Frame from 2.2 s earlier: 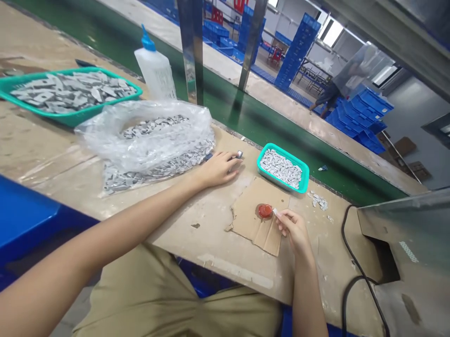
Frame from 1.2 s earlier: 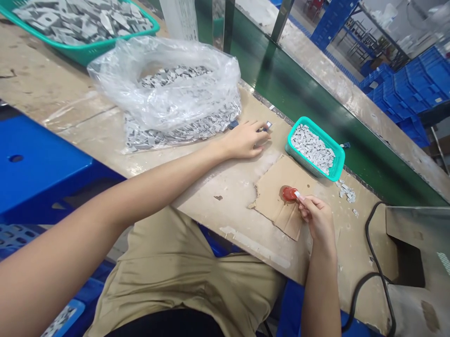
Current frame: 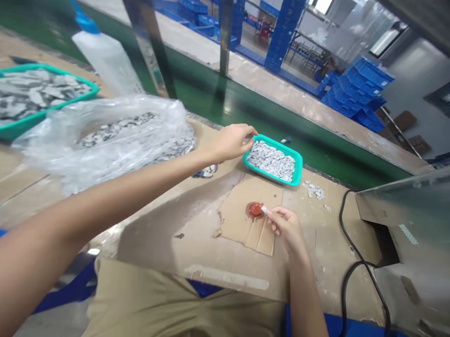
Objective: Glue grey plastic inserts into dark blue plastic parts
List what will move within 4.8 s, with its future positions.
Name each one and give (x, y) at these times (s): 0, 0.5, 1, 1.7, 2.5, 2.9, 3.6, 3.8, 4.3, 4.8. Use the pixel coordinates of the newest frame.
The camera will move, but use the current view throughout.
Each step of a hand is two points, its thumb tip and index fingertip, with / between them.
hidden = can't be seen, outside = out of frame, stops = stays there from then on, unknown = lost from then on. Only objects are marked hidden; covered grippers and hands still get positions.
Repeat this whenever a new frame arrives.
dark blue plastic part with grey tip: (285, 141) (281, 135) (280, 116) (244, 180) (254, 203) (258, 205) (257, 206) (255, 208) (258, 210) (262, 212)
small grey plastic insert: (264, 209) (266, 208) (268, 206) (265, 207) (267, 207) (262, 210) (261, 213) (258, 214) (261, 217) (265, 219)
left hand: (251, 142)/(255, 139) (286, 139)/(281, 134) (284, 113)/(281, 112) (244, 181)/(248, 173) (258, 209)/(257, 200) (259, 212)/(260, 204) (258, 214)/(263, 201) (258, 216)/(264, 206) unknown

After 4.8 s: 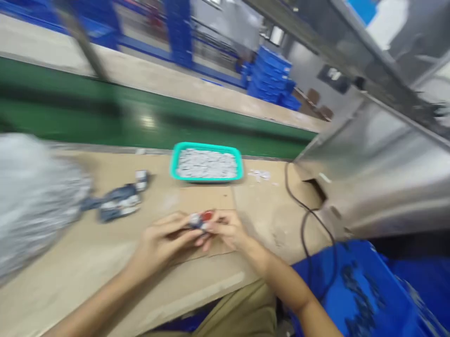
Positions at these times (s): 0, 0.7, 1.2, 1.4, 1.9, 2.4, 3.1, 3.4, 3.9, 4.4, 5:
dark blue plastic part with grey tip: (197, 223) (196, 229) (184, 228) (181, 237) (186, 237) (182, 230) (181, 227) (180, 223) (187, 220) (187, 238) (167, 237)
small grey plastic insert: (205, 227) (196, 230) (189, 233) (187, 242) hidden hidden hidden hidden hidden hidden (167, 248)
right hand: (204, 231)/(206, 234) (197, 233)/(208, 234) (186, 237)/(195, 233) (181, 244)/(196, 242) (181, 240)/(193, 248) (178, 234)/(192, 242) (176, 233)/(190, 241) (175, 228)/(189, 239) (189, 217)/(191, 222) (175, 236)/(189, 238) (165, 249)/(166, 223)

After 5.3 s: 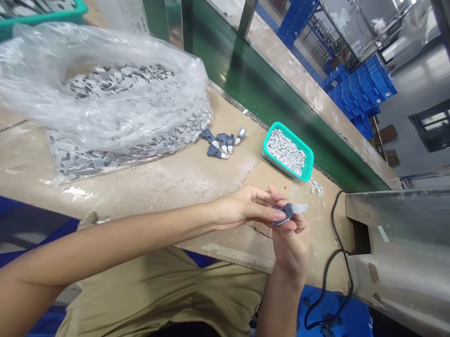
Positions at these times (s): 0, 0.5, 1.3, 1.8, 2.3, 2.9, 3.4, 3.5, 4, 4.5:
dark blue plastic part with grey tip: (287, 213) (289, 216) (285, 211) (291, 222) (292, 224) (287, 206) (290, 211) (289, 208) stops
small grey plastic insert: (283, 222) (281, 221) (280, 219) hidden hidden (279, 212) hidden hidden hidden hidden
left hand: (288, 220)/(293, 213) (288, 225)/(288, 219) (285, 217)/(288, 213) (288, 230)/(289, 222) (287, 230)/(290, 228) (285, 200)/(286, 209) (291, 216)/(296, 214) (290, 215)/(295, 208) (288, 221)/(289, 203) (287, 226)/(289, 201)
right hand: (289, 222)/(279, 203) (286, 223)/(279, 209) (287, 222)/(272, 201) (292, 234)/(276, 217) (290, 230)/(277, 219) (295, 215)/(281, 196) (292, 217)/(286, 205) (299, 218)/(292, 200) (304, 218)/(307, 213) (297, 217)/(301, 212)

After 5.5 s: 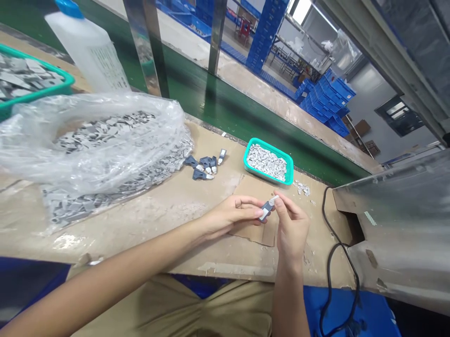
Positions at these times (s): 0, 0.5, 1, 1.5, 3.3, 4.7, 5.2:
dark blue plastic part with grey tip: (268, 208) (249, 178) (204, 154) (206, 157) (205, 161) stops
small grey plastic insert: (264, 214) (245, 183) hidden hidden hidden hidden hidden
left hand: (265, 214)/(269, 209) (247, 179)/(251, 180) (217, 159)/(211, 152) (214, 158)/(208, 150) (261, 174)/(259, 174) (284, 193)/(276, 190) unknown
right hand: (276, 199)/(274, 192) (291, 186)/(285, 183) (290, 190)/(286, 191) (287, 190)/(280, 192) (275, 192)/(271, 190) (280, 190)/(276, 187) (284, 189)/(277, 185)

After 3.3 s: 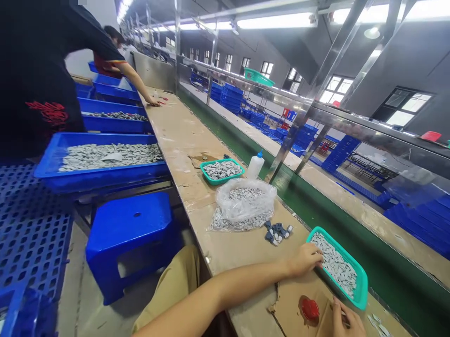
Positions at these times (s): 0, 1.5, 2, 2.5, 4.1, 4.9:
left hand: (324, 266)/(320, 265) (349, 297)/(340, 292) unknown
right hand: (339, 299)/(334, 297) (346, 295)/(340, 291) (350, 294)/(342, 288) (352, 296)/(341, 289) unknown

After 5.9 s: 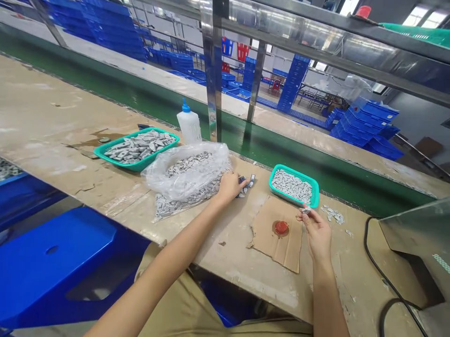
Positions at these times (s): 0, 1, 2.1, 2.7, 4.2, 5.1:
dark blue plastic part with grey tip: (240, 180) (264, 191) (268, 200) (269, 200) (282, 219) (270, 198)
larger grey plastic piece: (306, 211) (292, 218) (283, 221) (284, 221) (293, 220) (295, 220)
left hand: (247, 179)/(244, 178) (267, 194)/(270, 184) (273, 200)/(272, 199) (272, 198)/(273, 198) (281, 222)/(285, 215) (269, 194)/(277, 197)
right hand: (304, 213)/(303, 206) (297, 226)/(294, 220) (290, 229)/(283, 223) (291, 230)/(282, 223) (299, 228)/(297, 222) (301, 227)/(299, 220)

